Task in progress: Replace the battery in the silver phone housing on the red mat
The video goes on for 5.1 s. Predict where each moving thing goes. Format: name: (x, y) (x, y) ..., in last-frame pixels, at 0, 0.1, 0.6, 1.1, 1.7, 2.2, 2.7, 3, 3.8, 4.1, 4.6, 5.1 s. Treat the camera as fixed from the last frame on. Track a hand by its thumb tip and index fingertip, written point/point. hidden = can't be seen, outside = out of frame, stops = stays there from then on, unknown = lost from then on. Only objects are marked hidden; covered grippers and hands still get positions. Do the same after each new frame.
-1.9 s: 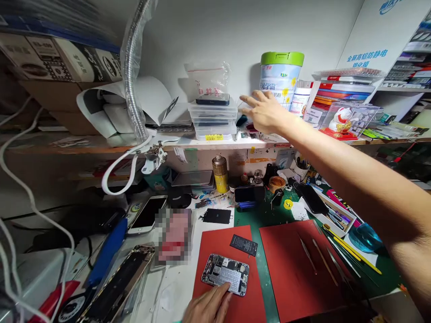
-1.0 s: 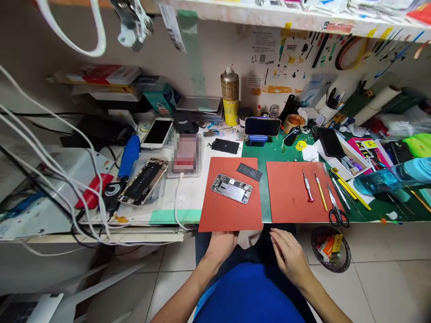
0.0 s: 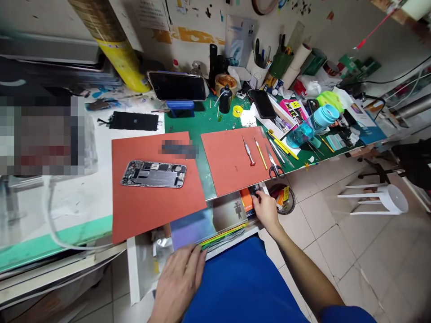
battery adhesive sheet with blue strips: hidden hidden hidden hidden hidden hidden hidden hidden (258, 212) (259, 214) (251, 218) (230, 204)
white desk drawer: (199, 239) (197, 237) (197, 237) (197, 237) (197, 237) (197, 237) (197, 237) (197, 237) (197, 237) (197, 237) (202, 230) (183, 223)
left hand: (204, 253)/(203, 248) (223, 239)/(227, 226) (244, 213)/(247, 198) (246, 214)/(249, 200) (249, 213)/(251, 198) (248, 210)/(251, 196) (249, 210)/(250, 197) (249, 211)/(251, 196) (248, 232)/(248, 219) (231, 264)/(232, 262) (221, 248)/(229, 241) (208, 211)/(216, 203)
right hand: (250, 197)/(254, 191) (247, 198)/(251, 193) (257, 194)/(256, 190) (258, 189)/(256, 189) (264, 192)/(262, 194) (256, 189)/(254, 185) (258, 189)/(257, 187) (256, 186)/(256, 185) (268, 206)/(265, 206) (267, 210)/(263, 210) (258, 215)/(256, 213) (233, 204)/(234, 203)

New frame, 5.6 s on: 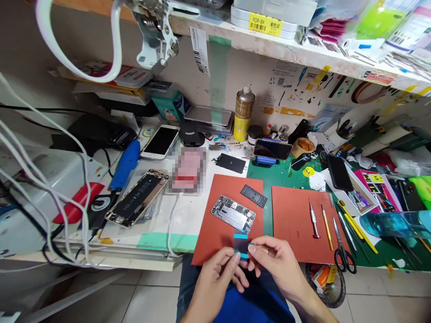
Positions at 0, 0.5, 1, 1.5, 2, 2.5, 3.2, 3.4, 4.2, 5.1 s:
black phone battery: (254, 196) (255, 196) (260, 243) (253, 243) stops
battery adhesive sheet with blue strips: (241, 247) (220, 229) (222, 210) (243, 259) (252, 262) (251, 274) (250, 266) (246, 270) (246, 265) (251, 273)
left hand: (241, 258)/(244, 265) (217, 237)/(218, 249) (223, 218)/(222, 226) (241, 265)/(236, 281) (235, 260)/(246, 271) (253, 266)/(249, 274) (240, 273)/(250, 269) (231, 288)/(253, 278) (244, 279)/(254, 264) (247, 273)/(253, 282)
right hand: (253, 239)/(248, 246) (261, 198)/(267, 202) (271, 257)/(268, 249) (263, 262)/(259, 260) (261, 263)/(256, 271) (262, 268)/(255, 273) (264, 264)/(258, 278) (261, 272)/(256, 286) (259, 274)/(256, 283) (256, 278)/(248, 284)

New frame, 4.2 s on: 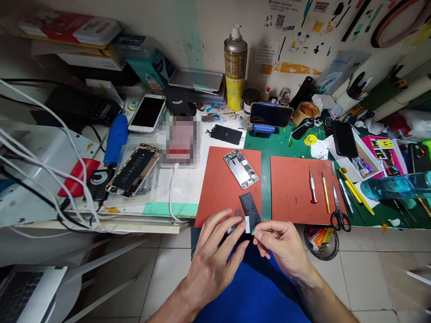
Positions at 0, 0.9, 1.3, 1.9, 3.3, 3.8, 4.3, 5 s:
battery adhesive sheet with blue strips: (242, 225) (246, 232) (245, 228) (241, 223) (257, 246) (256, 209) (251, 208) (251, 208)
left hand: (240, 237)/(249, 224) (242, 232)/(249, 238) (237, 227)/(244, 232) (240, 222)/(238, 223) (255, 234)/(251, 240) (233, 225)/(240, 223) (235, 223)/(250, 214) (240, 223)/(250, 211)
right hand: (254, 232)/(252, 240) (251, 235)/(244, 240) (252, 230)/(248, 238) (255, 227)/(250, 232) (277, 248)/(261, 246) (259, 207)/(265, 214) (251, 207)/(257, 210) (251, 207)/(257, 210)

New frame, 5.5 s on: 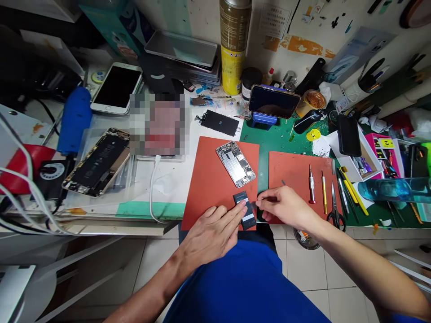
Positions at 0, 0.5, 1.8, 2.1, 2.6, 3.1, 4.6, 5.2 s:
black phone battery: (244, 211) (244, 211) (246, 210) (244, 210) (243, 213) (247, 227) (258, 221) (253, 218)
battery adhesive sheet with blue strips: (246, 210) (248, 212) (246, 210) (245, 210) (243, 213) (250, 227) hidden hidden
left hand: (234, 225)/(247, 210) (241, 231)/(254, 210) (233, 222)/(243, 198) (221, 225)/(224, 200) (244, 211)/(246, 193) (252, 219)/(247, 227) (252, 230)/(255, 234) (247, 225)/(252, 233)
right hand: (255, 205)/(258, 210) (273, 221)/(270, 233) (244, 222)/(254, 225) (245, 222)/(254, 225) (247, 221)/(252, 221) (253, 233)/(257, 239) (263, 222)/(256, 230) (264, 220)/(253, 221)

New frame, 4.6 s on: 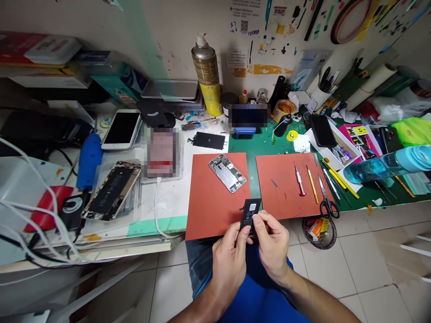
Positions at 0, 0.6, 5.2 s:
black phone battery: (250, 217) (245, 215) (224, 242)
left hand: (247, 226)/(251, 231) (241, 223)/(248, 230) (220, 227)/(227, 234)
right hand: (255, 217)/(250, 226) (253, 214)/(246, 218) (236, 236)/(231, 234)

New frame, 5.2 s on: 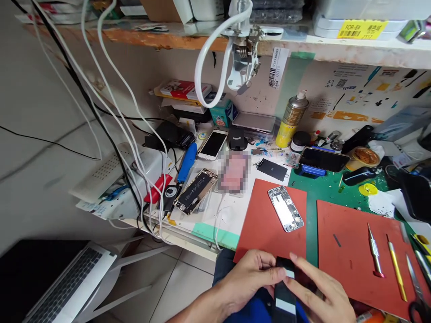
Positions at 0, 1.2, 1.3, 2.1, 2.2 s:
black phone battery: (285, 291) (293, 263) (291, 260) (288, 254) (288, 255)
battery adhesive sheet with blue strips: (286, 291) (294, 265) (292, 263) (289, 254) (289, 255)
left hand: (290, 273)/(285, 280) (300, 258)/(299, 255) (298, 257)/(298, 254) (281, 239)/(289, 236) (278, 239)/(286, 231)
right hand: (297, 289)/(289, 283) (297, 273)/(295, 286) (293, 275)/(293, 281) (295, 252)/(292, 246) (296, 253)/(293, 249)

